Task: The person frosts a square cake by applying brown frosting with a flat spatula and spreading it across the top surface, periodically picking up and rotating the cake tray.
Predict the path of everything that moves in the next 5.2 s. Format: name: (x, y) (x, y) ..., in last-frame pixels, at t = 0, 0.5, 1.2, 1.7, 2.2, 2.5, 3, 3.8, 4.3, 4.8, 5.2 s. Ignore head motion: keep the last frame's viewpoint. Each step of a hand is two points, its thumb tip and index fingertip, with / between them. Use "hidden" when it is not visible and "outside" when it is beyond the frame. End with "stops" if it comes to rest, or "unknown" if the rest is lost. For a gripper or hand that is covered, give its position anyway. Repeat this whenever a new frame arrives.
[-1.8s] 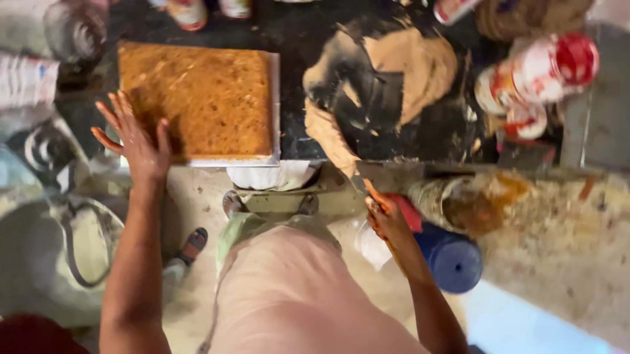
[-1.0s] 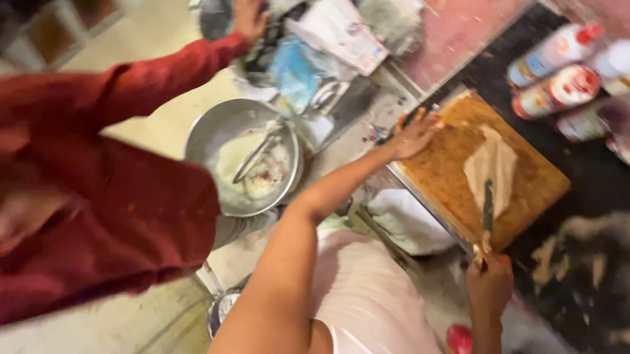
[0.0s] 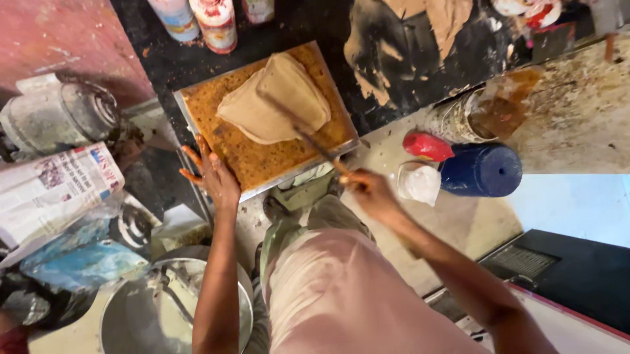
long flat spatula with wooden handle: (323, 152) (280, 149) (310, 140) (339, 132) (372, 113) (400, 82) (406, 75) (426, 79) (422, 83) (425, 88) (431, 92)
left hand: (217, 157)/(203, 140) (212, 158)/(200, 141) (212, 150)/(201, 134) (214, 153)/(204, 136) (179, 251)/(158, 248) (206, 326)/(206, 329) (228, 337)/(236, 323) outside/(219, 337) outside/(222, 347) outside/(217, 341) outside/(217, 348)
right hand: (353, 188)/(345, 184) (305, 180)/(299, 177) (333, 175)/(321, 161) (355, 163)/(343, 153) (387, 133)/(385, 136) (412, 100)/(401, 76) (416, 87)/(409, 64) (431, 81)/(424, 62) (431, 88)/(424, 69) (433, 94)/(427, 75) (437, 97)/(430, 84)

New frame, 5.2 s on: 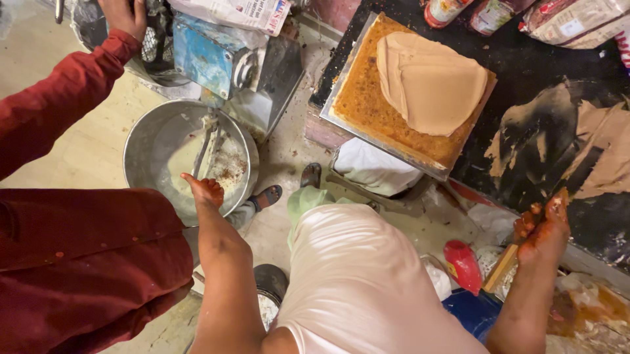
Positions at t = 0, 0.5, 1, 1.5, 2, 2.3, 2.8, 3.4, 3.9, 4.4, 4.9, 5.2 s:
long flat spatula with wooden handle: (553, 195) (548, 197) (546, 189) (547, 193) (543, 227) (550, 237) (565, 210) (486, 204) (450, 157) (375, 111) (386, 139) (408, 159)
left hand: (176, 171)/(203, 185) (179, 168)/(210, 175) (176, 168)/(210, 173) (177, 163)/(204, 178) (215, 136)/(227, 153) (290, 107)/(281, 93) (395, 110)/(389, 80) (301, 106)/(293, 89) (297, 81)/(294, 59) (278, 86)/(276, 68) (291, 65)/(293, 47) (297, 53)/(300, 34)
right hand: (556, 202)/(558, 191) (554, 203)/(559, 190) (550, 197)/(554, 182) (551, 200)/(556, 186) (541, 232)/(549, 222) (534, 249)/(531, 246) (550, 217)/(561, 210) (483, 225)/(483, 213) (437, 186)/(443, 165) (369, 146)/(370, 136) (373, 180)/(380, 158) (387, 191)/(395, 174)

